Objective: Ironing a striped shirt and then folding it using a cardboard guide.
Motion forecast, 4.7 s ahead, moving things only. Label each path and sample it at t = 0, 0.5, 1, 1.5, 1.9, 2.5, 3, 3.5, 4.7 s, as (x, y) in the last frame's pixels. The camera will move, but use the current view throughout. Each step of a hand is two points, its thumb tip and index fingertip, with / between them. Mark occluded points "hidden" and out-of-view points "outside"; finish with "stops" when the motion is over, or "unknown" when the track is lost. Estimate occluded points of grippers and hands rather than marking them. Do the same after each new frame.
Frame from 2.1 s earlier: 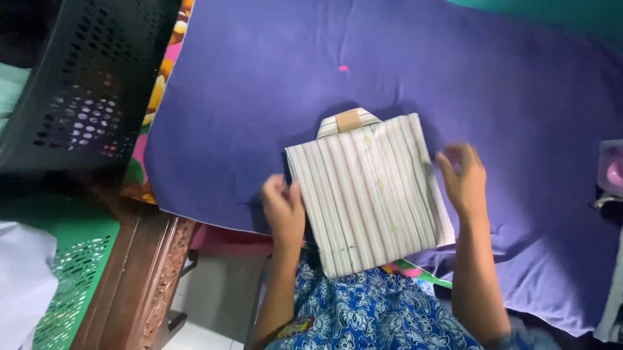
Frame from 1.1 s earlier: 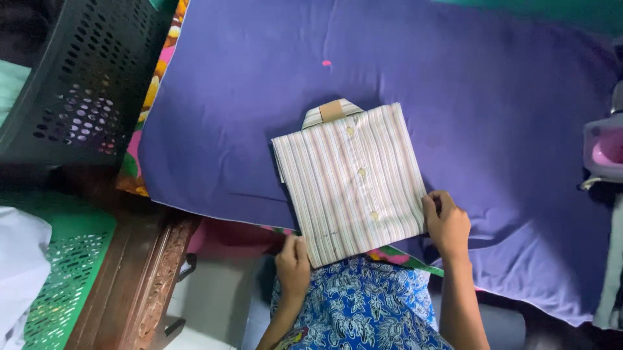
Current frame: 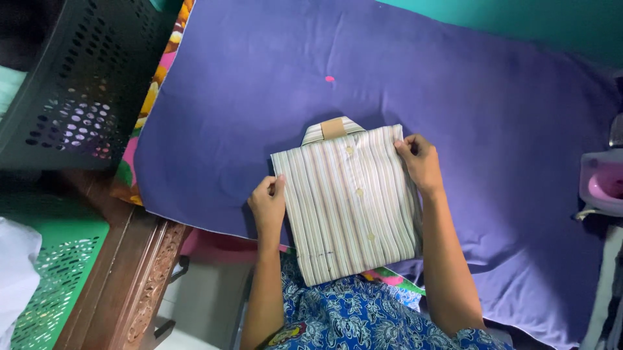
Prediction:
striped collared shirt: (349, 201) (348, 201) (349, 199) (345, 196) (347, 198) (353, 124) (369, 139) (368, 162) (365, 159)
cardboard folding guide: (333, 128) (333, 127) (333, 126) (330, 123) (331, 124) (364, 61) hidden hidden hidden
left hand: (283, 176)/(279, 184) (283, 173)/(280, 182) (280, 166)/(276, 163) (273, 157)/(270, 153) (292, 159)/(273, 159) (273, 118)/(262, 107) (301, 183)/(302, 178) (294, 204)/(303, 202) (356, 191)/(359, 183)
right hand: (397, 142)/(401, 148) (402, 139)/(402, 145) (402, 135)/(400, 140) (395, 122)/(398, 127) (383, 131)/(396, 124) (440, 84)/(448, 57) (420, 200)/(420, 195) (421, 235)/(416, 226) (379, 176)/(372, 160)

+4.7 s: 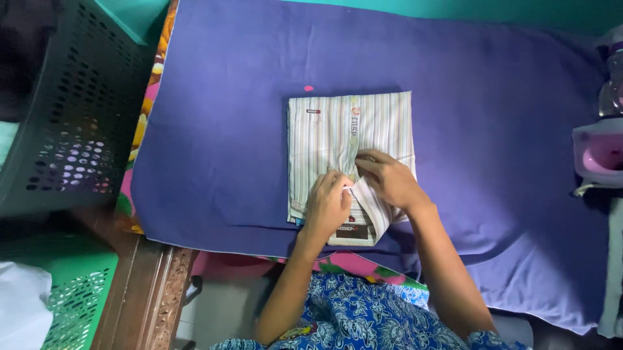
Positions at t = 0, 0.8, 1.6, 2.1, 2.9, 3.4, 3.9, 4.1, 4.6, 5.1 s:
pink and white iron: (600, 153) (600, 153) (600, 153) (600, 153) (600, 153) (600, 153) outside outside (412, 174) (392, 159)
left hand: (346, 191)/(348, 184) (366, 191)/(362, 175) (348, 173)/(350, 159) (355, 211)/(352, 182) (349, 161)/(350, 134) (360, 166)/(369, 136) (423, 211)/(425, 178) (374, 194)/(374, 164) (336, 173)/(325, 144) (342, 171)/(325, 144)
right hand: (367, 173)/(358, 159) (371, 191)/(366, 172) (376, 202)/(387, 172) (356, 216)/(363, 184) (351, 164)/(360, 137) (366, 164)/(372, 139) (611, 184)/outside (612, 181)/outside (421, 157)/(411, 122) (386, 145)/(378, 111)

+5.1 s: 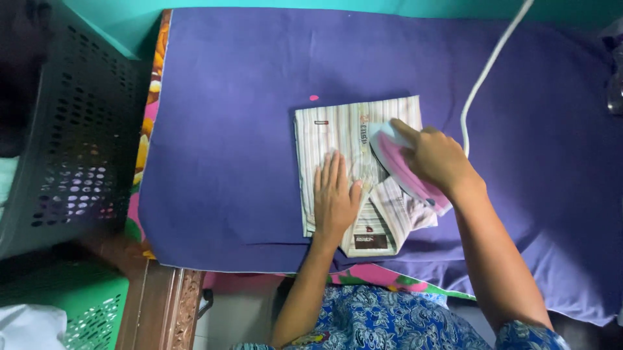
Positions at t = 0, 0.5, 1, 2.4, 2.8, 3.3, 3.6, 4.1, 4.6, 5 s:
pink and white iron: (411, 167) (417, 194) (418, 188) (422, 179) (425, 165) (413, 140) (346, 146) (347, 161) (316, 169) (318, 174)
left hand: (359, 183)/(340, 155) (357, 183)/(339, 157) (357, 182)/(340, 157) (355, 182)/(341, 157) (344, 180)/(337, 160) (313, 193)/(304, 179) (314, 197)/(305, 192) (316, 203)/(311, 212) (315, 211)/(313, 220) (316, 211)/(315, 217)
right hand: (405, 154)/(394, 120) (412, 183)/(400, 150) (411, 183)/(401, 149) (424, 155)/(431, 122) (426, 140)/(431, 107) (412, 127)/(413, 85) (348, 129)/(335, 95) (339, 163)/(308, 150) (311, 175)/(277, 171) (308, 178)/(275, 170)

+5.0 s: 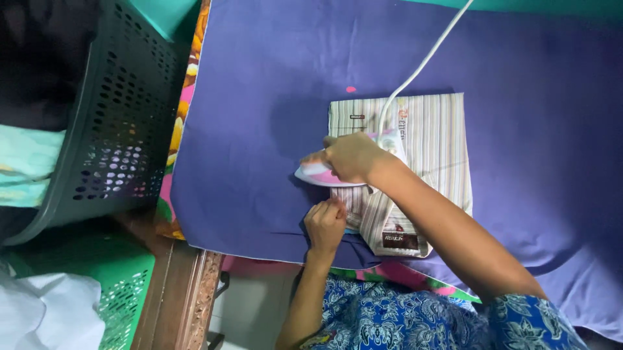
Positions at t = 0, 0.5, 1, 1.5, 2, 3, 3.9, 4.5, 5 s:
pink and white iron: (346, 165) (351, 157) (347, 173) (337, 143) (395, 115) (418, 147) (352, 152) (350, 151) (354, 149)
left hand: (340, 204)/(338, 209) (346, 212)/(341, 225) (363, 226)/(351, 232) (365, 216)/(351, 226) (359, 180)/(345, 154) (347, 179)/(325, 158) (339, 201)/(332, 192) (370, 215)/(370, 213) (370, 214)/(368, 214)
right hand: (334, 168)/(302, 159) (339, 160)/(307, 150) (311, 188)/(299, 169) (315, 137)/(303, 116) (371, 115)/(361, 91) (399, 150)/(390, 130) (328, 172)/(317, 151) (308, 165)/(315, 145) (311, 147)/(322, 130)

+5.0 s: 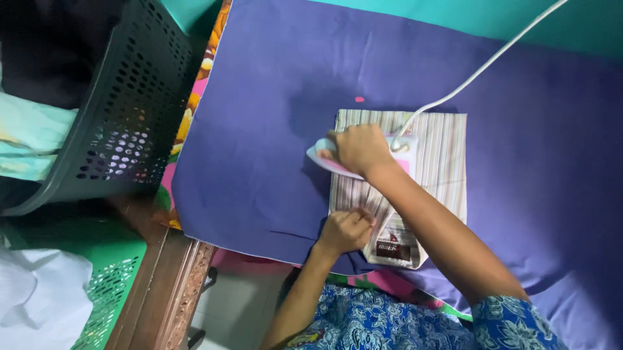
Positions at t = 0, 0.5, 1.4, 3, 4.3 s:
pink and white iron: (360, 156) (359, 152) (595, 118) outside outside
left hand: (369, 222)/(367, 221) (372, 221)/(370, 220) (363, 211)/(359, 181) (363, 263)/(350, 250) (394, 296)/(395, 281)
right hand: (318, 149)/(331, 133) (317, 159)/(327, 142) outside (410, 255)/(406, 263) (529, 308)/(537, 282)

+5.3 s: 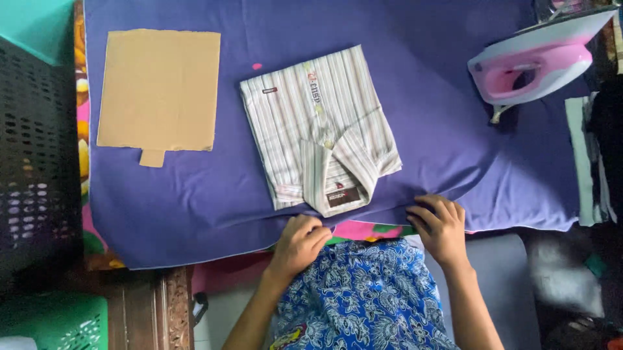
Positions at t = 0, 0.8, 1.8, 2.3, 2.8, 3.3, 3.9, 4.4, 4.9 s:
striped collared shirt: (320, 131) (320, 131) (320, 131) (325, 133) (329, 167) (330, 160) (329, 164) (359, 186) (372, 175)
left hand: (328, 233)/(324, 230) (323, 247)/(318, 248) (240, 208)/(238, 208) (287, 174)/(267, 175) (346, 236)/(345, 221) (325, 102)/(327, 101) (328, 99)/(304, 87) (313, 128)/(306, 123) (327, 119)/(314, 109)
right hand: (410, 221)/(412, 207) (438, 255)/(436, 250) (459, 242)/(459, 237) (380, 157)/(408, 132) (360, 105)/(346, 92) (426, 132)/(432, 126) (398, 169)/(405, 164) (429, 144)/(435, 130) (435, 149)/(457, 124)

